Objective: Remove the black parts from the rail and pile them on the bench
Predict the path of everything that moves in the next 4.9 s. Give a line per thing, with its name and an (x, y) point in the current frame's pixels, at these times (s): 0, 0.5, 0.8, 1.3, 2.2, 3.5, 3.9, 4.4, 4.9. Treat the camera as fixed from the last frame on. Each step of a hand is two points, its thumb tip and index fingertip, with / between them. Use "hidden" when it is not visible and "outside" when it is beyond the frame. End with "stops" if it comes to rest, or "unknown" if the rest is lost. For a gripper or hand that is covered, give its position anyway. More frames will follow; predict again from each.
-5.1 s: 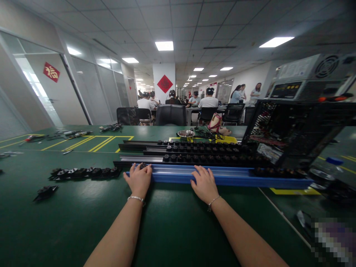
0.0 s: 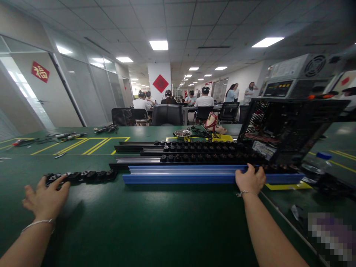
small black plastic part: (255, 168) (254, 169) (251, 170) (248, 169) (246, 168) (239, 168) (238, 168) (234, 168) (231, 168)
left hand: (71, 178)/(68, 172) (156, 171)/(155, 163) (168, 172)/(167, 165) stops
right hand: (239, 170)/(248, 164) (241, 170)/(245, 166) (244, 170)/(245, 166) (242, 171)/(242, 166) (241, 171)/(239, 167) (233, 170)/(230, 170) (231, 170)/(229, 171) (228, 170)/(225, 171) (224, 170)/(221, 171)

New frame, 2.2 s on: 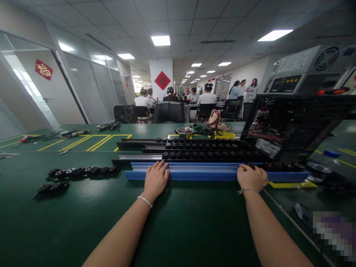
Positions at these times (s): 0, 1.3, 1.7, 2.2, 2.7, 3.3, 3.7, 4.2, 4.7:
small black plastic part: (249, 166) (243, 165) (241, 166) (237, 166) (233, 166) (231, 166) (229, 166) (226, 166) (223, 166)
right hand: (244, 168)/(242, 165) (236, 168)/(233, 168) (234, 168)/(231, 169) (230, 168)/(227, 169) (226, 168)/(224, 168) (225, 168)/(223, 170) (224, 168)/(222, 170) (221, 167)/(219, 170) (217, 167)/(216, 171)

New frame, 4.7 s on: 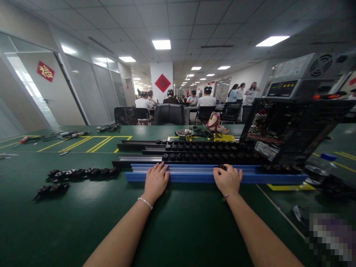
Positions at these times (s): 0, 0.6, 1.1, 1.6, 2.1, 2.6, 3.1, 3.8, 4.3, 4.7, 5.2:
small black plastic part: (222, 168) (222, 167) (223, 168) (223, 168) (222, 169) (221, 168) (221, 168) (219, 168) (216, 168) (212, 168) (210, 168)
right hand: (216, 169)/(215, 173) (217, 170)/(215, 173) (218, 170)/(216, 173) (218, 170)/(215, 173) (216, 171)/(214, 173) (216, 171)/(214, 172) (215, 170)/(213, 172) (214, 171)/(211, 172) (211, 171)/(209, 171) (207, 171)/(204, 171) (205, 171)/(202, 170)

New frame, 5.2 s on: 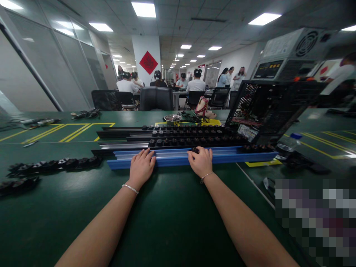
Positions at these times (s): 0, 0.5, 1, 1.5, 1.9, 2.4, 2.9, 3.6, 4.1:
small black plastic part: (195, 151) (194, 151) (191, 151) (189, 151) (185, 152) (183, 151) (179, 152) (175, 152) (172, 152)
left hand: (155, 158)/(154, 152) (155, 158)/(154, 152) (155, 158)/(155, 152) (154, 158)/(154, 152) (154, 158)/(154, 152) (158, 161)/(159, 152) (156, 165)/(160, 155) (156, 167)/(163, 153) (156, 167)/(164, 152)
right hand: (190, 154)/(188, 153) (188, 154)/(185, 152) (189, 154)/(192, 143) (191, 153)/(191, 151) (188, 154)/(189, 153) (186, 155)/(186, 156) (183, 157)/(182, 156) (178, 160)/(177, 156) (176, 163)/(175, 155)

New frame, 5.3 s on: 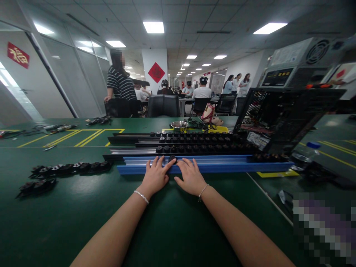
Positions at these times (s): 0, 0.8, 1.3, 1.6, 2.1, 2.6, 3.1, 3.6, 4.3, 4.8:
small black plastic part: (172, 159) (168, 160) (166, 159) (164, 159) (162, 159) (160, 159) (157, 159) (154, 158) (150, 158) (148, 159)
left hand: (166, 175)/(174, 160) (166, 175)/(174, 159) (169, 173)/(173, 160) (170, 171)/(170, 160) (173, 169)/(169, 158) (172, 168)/(166, 157) (168, 166)/(163, 158) (166, 166)/(160, 157) (162, 164)/(155, 157) (160, 164)/(153, 156)
right hand: (176, 177)/(175, 164) (172, 181)/(171, 164) (181, 172)/(178, 162) (184, 172)/(181, 162) stops

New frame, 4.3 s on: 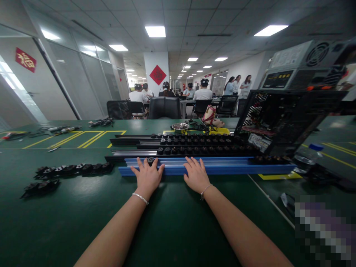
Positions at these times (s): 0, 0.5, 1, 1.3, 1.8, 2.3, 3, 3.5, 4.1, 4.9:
small black plastic part: (151, 160) (149, 160) (147, 160) (146, 160) (143, 160) (141, 160) (137, 160) (135, 160) (130, 160) (127, 160)
left hand: (163, 166)/(156, 158) (160, 165)/(154, 158) (160, 164)/(154, 157) (158, 164)/(152, 158) (152, 163)/(150, 159) (148, 162)/(149, 161) (144, 161)/(145, 162) (142, 161)/(144, 162) (137, 160)/(137, 161) (133, 159)/(133, 161)

